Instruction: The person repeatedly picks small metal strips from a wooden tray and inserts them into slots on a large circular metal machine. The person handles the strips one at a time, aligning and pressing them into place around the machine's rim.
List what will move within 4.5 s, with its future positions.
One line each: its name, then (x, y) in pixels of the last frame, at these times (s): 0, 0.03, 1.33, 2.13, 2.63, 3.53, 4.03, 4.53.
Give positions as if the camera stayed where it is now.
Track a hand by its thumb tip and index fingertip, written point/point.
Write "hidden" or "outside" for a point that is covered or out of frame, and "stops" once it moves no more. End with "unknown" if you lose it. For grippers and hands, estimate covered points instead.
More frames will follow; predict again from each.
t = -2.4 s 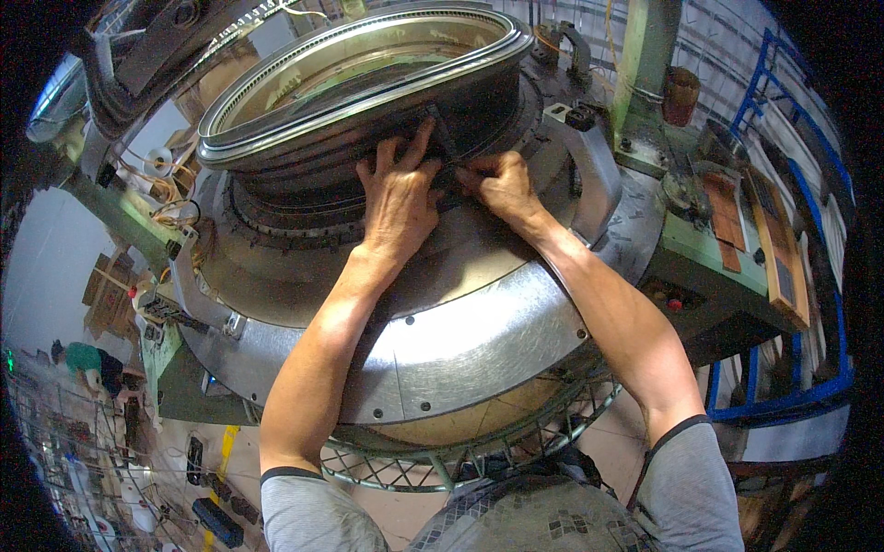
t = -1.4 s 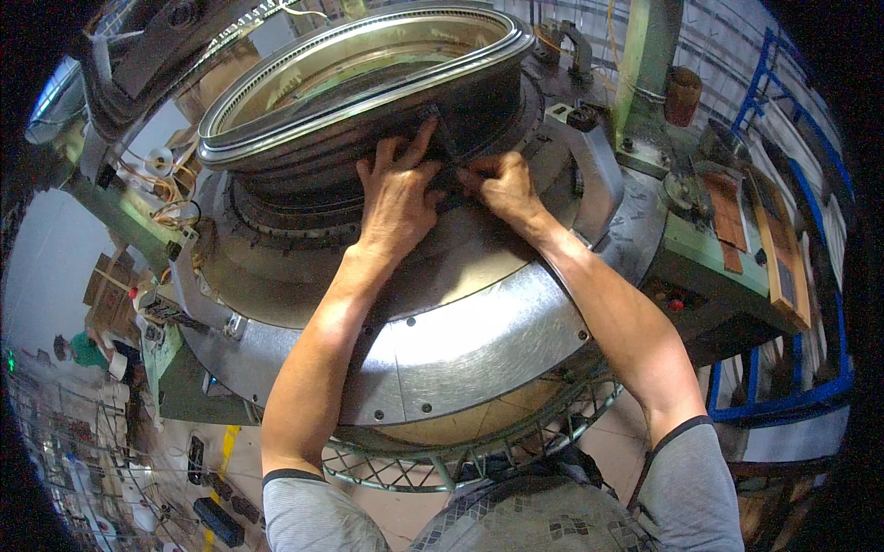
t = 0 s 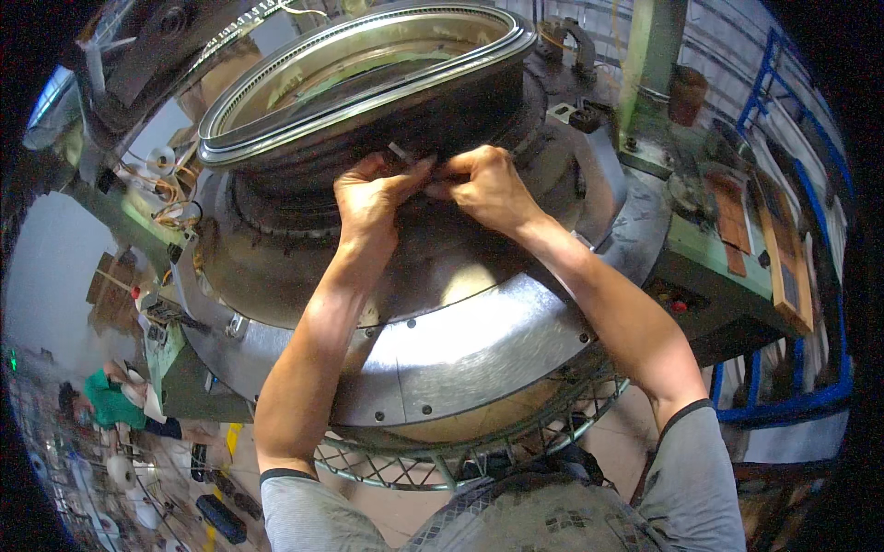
thin bunch of dark metal strips: (414, 163) (416, 161) (438, 132) stops
left hand: (425, 166)/(415, 157) (425, 167)/(415, 158) (438, 187)/(441, 160) (434, 187)/(442, 157) (435, 187)/(444, 154) (436, 194)/(444, 166) stops
right hand: (432, 191)/(439, 181) (430, 189)/(436, 178) (449, 152)/(448, 149) (449, 152)/(452, 150) (456, 153)/(453, 149) (449, 151)/(454, 147) stops

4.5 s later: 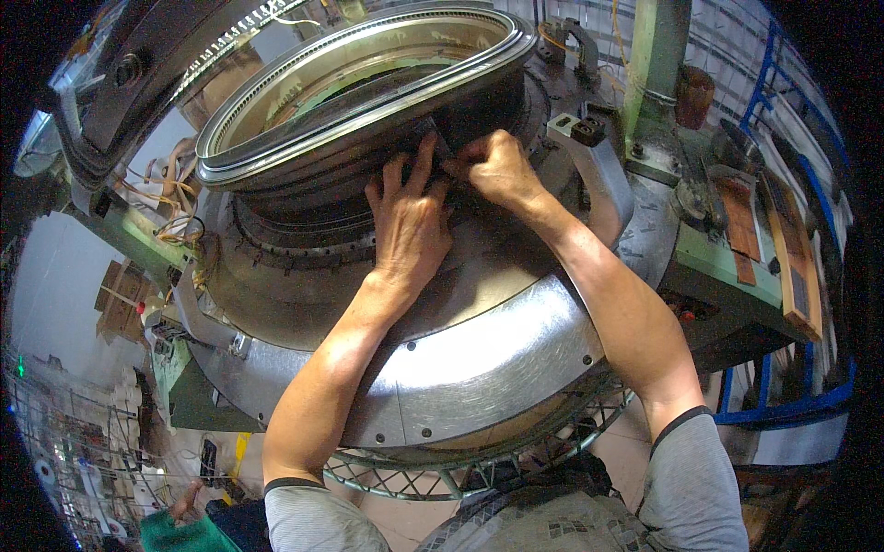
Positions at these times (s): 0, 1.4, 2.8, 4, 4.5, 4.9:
thin bunch of dark metal strips: (439, 141) (438, 141) (433, 151) (434, 176) (427, 159) (429, 157)
left hand: (435, 213)/(446, 181) (436, 210)/(448, 172) (399, 207)/(429, 147) (436, 225)/(439, 142) (412, 202)/(396, 165) (411, 202)/(415, 136)
right hand: (447, 162)/(454, 161) (445, 162)/(454, 160) (434, 171)/(446, 169) (480, 206)/(479, 198) (432, 163)/(447, 160) (432, 156)/(455, 148)

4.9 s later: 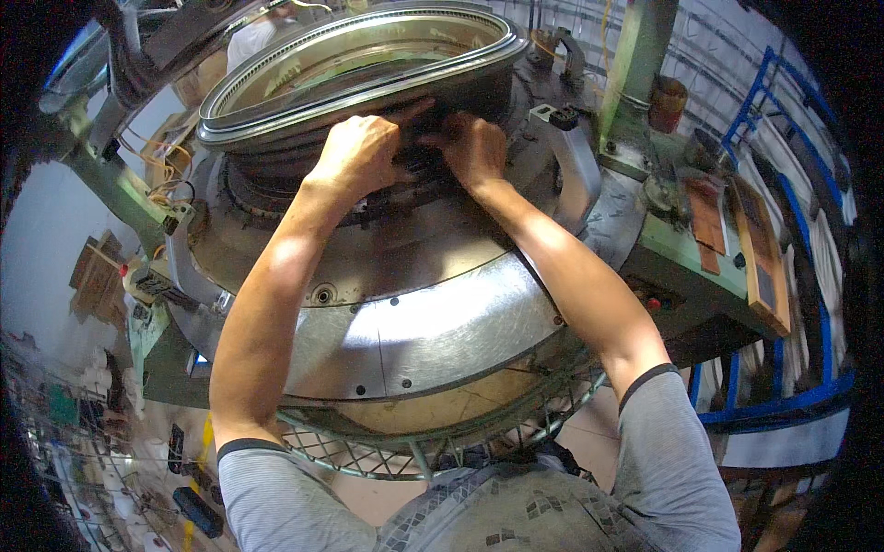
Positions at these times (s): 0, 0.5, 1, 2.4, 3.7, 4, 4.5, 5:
wide stack of grey metal strips: hidden hidden hidden hidden (754, 287) (754, 286) (749, 258) (768, 229)
left hand: (402, 175)/(412, 117) (387, 174)/(409, 99) (369, 184)/(350, 173) (645, 382)/(656, 363) (663, 303)/(657, 299) (670, 305)/(659, 301) (740, 293)/(730, 276) (771, 233)/(758, 213)
right hand: (424, 138)/(444, 134) (425, 129)/(417, 127) (434, 121)/(423, 114) (702, 364)/(694, 365) (755, 275)/(752, 262) (757, 274)/(753, 260) (758, 269)/(756, 260) (777, 257)/(781, 248)

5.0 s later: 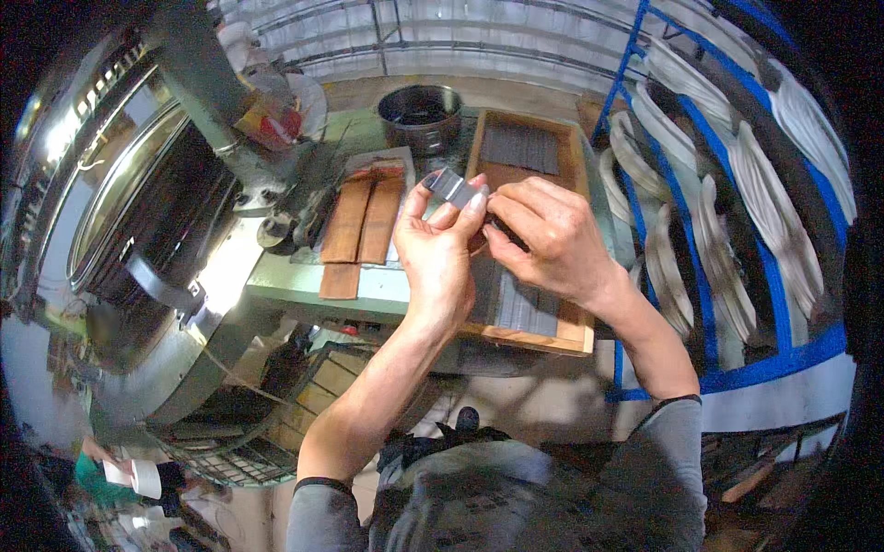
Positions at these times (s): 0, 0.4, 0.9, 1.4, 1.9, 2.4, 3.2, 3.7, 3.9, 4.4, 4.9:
wide stack of grey metal strips: (459, 193) (396, 262) (218, 357) (120, 384) (137, 372) (144, 368) (152, 364) (153, 365) (152, 363) (153, 360) (185, 397)
left hand: (476, 196)/(447, 172) (357, 273)/(329, 228) (188, 402)/(182, 366) (123, 391)/(107, 376) (131, 390)/(121, 378) (134, 388)/(124, 375) (138, 388)/(130, 374) (137, 387)/(129, 369) (137, 388)/(130, 373) (137, 385)/(131, 368) (158, 425)/(155, 406)
right hand: (498, 233)/(503, 214) (418, 356)/(412, 336) (217, 421)/(211, 416) (252, 403)/(251, 391) (389, 325)/(386, 307) (417, 302)/(423, 296) (416, 298)/(420, 296) (409, 304)/(417, 293) (411, 303)/(417, 292) (409, 305)/(423, 300) (196, 460)/(183, 443)

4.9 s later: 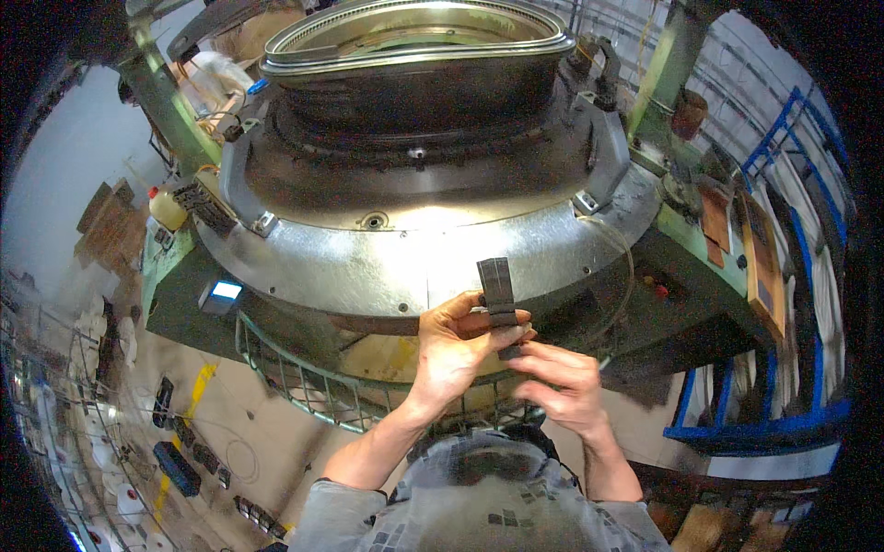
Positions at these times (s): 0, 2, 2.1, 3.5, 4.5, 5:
wide stack of grey metal strips: (500, 301) (367, 280) (367, 280) (363, 297) stops
narrow bunch of grey metal strips: hidden hidden hidden (322, 376) (324, 367) (336, 410)
left hand: (518, 327)/(511, 297) (346, 337)/(354, 307) (347, 338)/(354, 308) (322, 382)/(334, 364) (324, 372)/(337, 352) (336, 422)/(349, 403)
right hand: (518, 392)/(519, 365) (366, 332)/(369, 326) (369, 331)/(371, 325) (323, 353)/(329, 349) (320, 341)/(328, 336) (340, 386)/(346, 382)

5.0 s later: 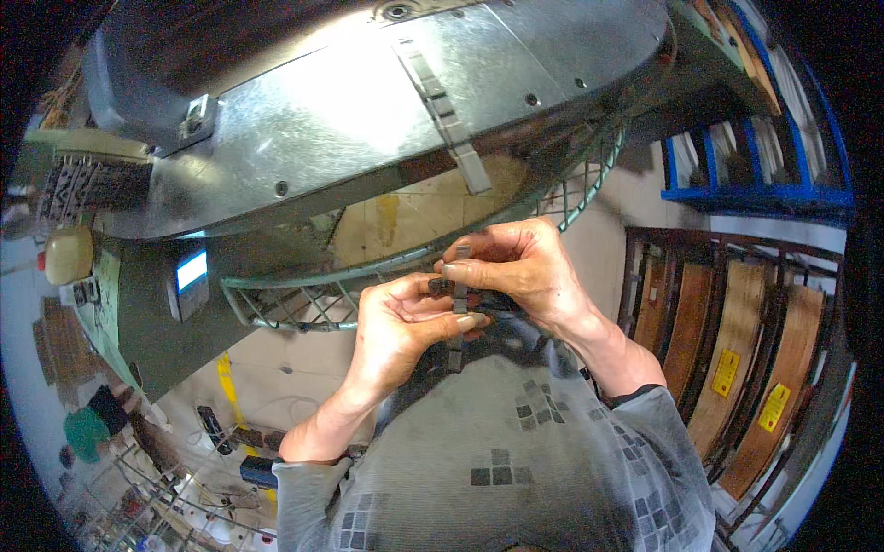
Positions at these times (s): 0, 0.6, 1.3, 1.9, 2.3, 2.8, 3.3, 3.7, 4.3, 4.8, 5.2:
narrow bunch of grey metal strips: (460, 304) (506, 318) (511, 295) (474, 295) outside outside outside outside outside outside outside
left hand: (469, 317)/(463, 282) (510, 333)/(511, 303) (512, 320)/(513, 284) (484, 305)/(461, 265) outside outside outside outside outside outside outside
right hand: (452, 268)/(447, 259) (505, 279)/(498, 269) (522, 263)/(506, 260) (486, 313)/(484, 261) outside outside outside outside outside outside outside

